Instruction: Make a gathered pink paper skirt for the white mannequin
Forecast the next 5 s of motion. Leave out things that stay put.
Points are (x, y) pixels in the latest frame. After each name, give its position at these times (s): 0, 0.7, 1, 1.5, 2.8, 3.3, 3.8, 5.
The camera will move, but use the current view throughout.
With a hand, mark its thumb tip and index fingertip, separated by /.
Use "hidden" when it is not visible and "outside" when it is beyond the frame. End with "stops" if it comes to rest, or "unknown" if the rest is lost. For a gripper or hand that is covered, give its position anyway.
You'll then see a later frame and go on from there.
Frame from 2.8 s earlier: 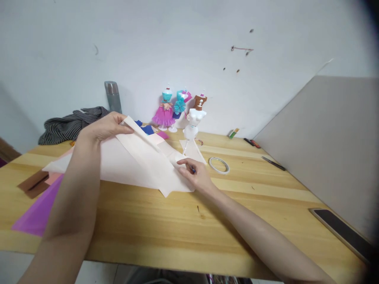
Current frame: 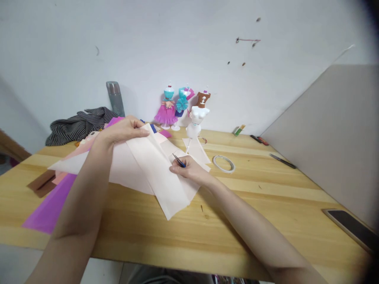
pale pink paper sheet: (145, 167) (145, 165) (145, 165) (144, 166) (153, 175) stops
blue-handled thread snips: (179, 162) (183, 168) (183, 169) (187, 158) hidden hidden (185, 144) (183, 151)
left hand: (151, 136)/(148, 140) (144, 132)/(142, 137) (147, 132)/(145, 136) (149, 133)/(147, 138) (169, 158)/(160, 163) (169, 157)/(156, 160) (170, 158)/(154, 153) (170, 160)/(157, 161)
right hand: (169, 169)/(180, 172) (174, 178)/(188, 174) (174, 178)/(188, 175) (176, 163)/(175, 163) unknown

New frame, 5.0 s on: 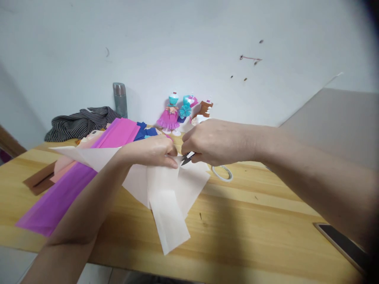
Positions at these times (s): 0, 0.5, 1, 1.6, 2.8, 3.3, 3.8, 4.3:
pale pink paper sheet: (157, 181) (157, 181) (156, 181) (155, 182) (155, 182) (155, 181) (153, 179) (151, 173)
blue-handled thread snips: (188, 158) (188, 158) (187, 160) (185, 161) (184, 164) (184, 164) (186, 159) (183, 157)
left hand: (175, 165)/(163, 165) (174, 165)/(168, 166) (174, 165)/(165, 166) (173, 165)/(164, 166) (172, 164)/(169, 168) (172, 164)/(172, 168) (167, 158)/(157, 160) (164, 150)/(159, 154)
right hand: (196, 155)/(195, 157) (196, 156)/(194, 158) (194, 159)/(196, 161) (191, 159)/(189, 162) (191, 161)/(192, 163) (192, 164)/(190, 165) (193, 160)/(189, 161) (169, 164)/(170, 158)

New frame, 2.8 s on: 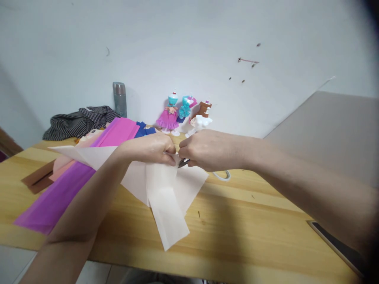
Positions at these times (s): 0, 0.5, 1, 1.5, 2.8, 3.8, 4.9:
pale pink paper sheet: (155, 180) (155, 180) (153, 177) (151, 171) (148, 162) (138, 160) (134, 159)
blue-handled thread snips: (184, 163) (184, 163) (186, 158) (183, 156) (181, 153) (167, 140) (198, 181)
left hand: (171, 162)/(169, 167) (171, 163)/(172, 167) (167, 156)/(157, 158) (164, 149)/(159, 153) (159, 179)/(151, 183) (159, 171)/(148, 179) (148, 171)/(144, 170)
right hand: (191, 160)/(192, 162) (192, 162)/(190, 163) (192, 159)/(188, 160) (168, 162)/(169, 157) (170, 157)/(174, 158) (157, 145)/(161, 146) (195, 173)/(189, 181)

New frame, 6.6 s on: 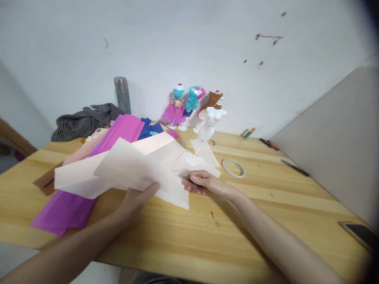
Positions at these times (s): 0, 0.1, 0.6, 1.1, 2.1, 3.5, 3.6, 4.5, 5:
pale pink paper sheet: (137, 166) (137, 167) (139, 157) (144, 146) (146, 165) (143, 173) (143, 173) (143, 177) (145, 173)
blue-handled thread snips: (189, 179) (189, 179) (197, 170) (239, 171) (208, 182) (192, 177) (192, 177) (189, 178) (196, 174)
left hand: (160, 182)/(155, 177) (159, 181)/(154, 176) (157, 165)/(155, 159) (179, 149)/(177, 139) (156, 172)/(161, 166) (171, 193)/(171, 179) (171, 194)/(170, 180) (171, 197)/(174, 186) (173, 190)/(175, 180)
right hand: (188, 176)/(188, 187) (189, 175)/(189, 188) (196, 171)/(198, 178) (236, 166)/(235, 178) (211, 188)/(214, 193) (192, 178)/(204, 187) (193, 177)/(204, 187) (189, 178)/(195, 185) (198, 175)/(198, 181)

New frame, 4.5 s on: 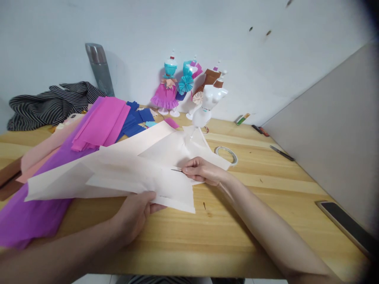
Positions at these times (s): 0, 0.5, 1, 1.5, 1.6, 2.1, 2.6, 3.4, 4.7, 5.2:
pale pink paper sheet: (127, 171) (128, 168) (126, 161) (128, 164) (129, 165) (126, 165) (125, 165) (157, 163) (138, 159) (136, 166)
blue-handled thread snips: (180, 170) (188, 166) (192, 167) (187, 161) (183, 160) (173, 161) (186, 156) (198, 155) (188, 152) (185, 153)
left hand: (159, 193)/(163, 180) (161, 185)/(164, 174) (143, 162)/(149, 154) unknown
right hand: (180, 170)/(187, 177) (190, 167)/(190, 173) (190, 162)/(190, 171) (184, 166)/(183, 163) (183, 164)/(179, 158) (177, 164)/(173, 157) (185, 162)/(180, 153) (195, 160)/(201, 165) (188, 155)/(185, 153) (182, 156)/(181, 159)

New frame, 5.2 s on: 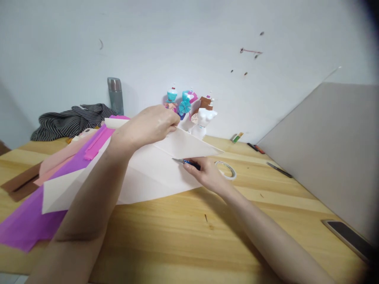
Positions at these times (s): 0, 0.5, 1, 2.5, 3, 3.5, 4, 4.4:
blue-handled thread snips: (187, 162) (182, 163) (181, 162) (179, 162) (174, 156) (171, 157) (171, 156) (168, 155)
right hand: (184, 164)/(183, 167) (181, 164)/(184, 176) (181, 164)/(181, 173) (179, 164)/(180, 172) (173, 157)/(174, 167) (170, 157)/(171, 166) (171, 158)/(171, 166) (168, 156)/(175, 167)

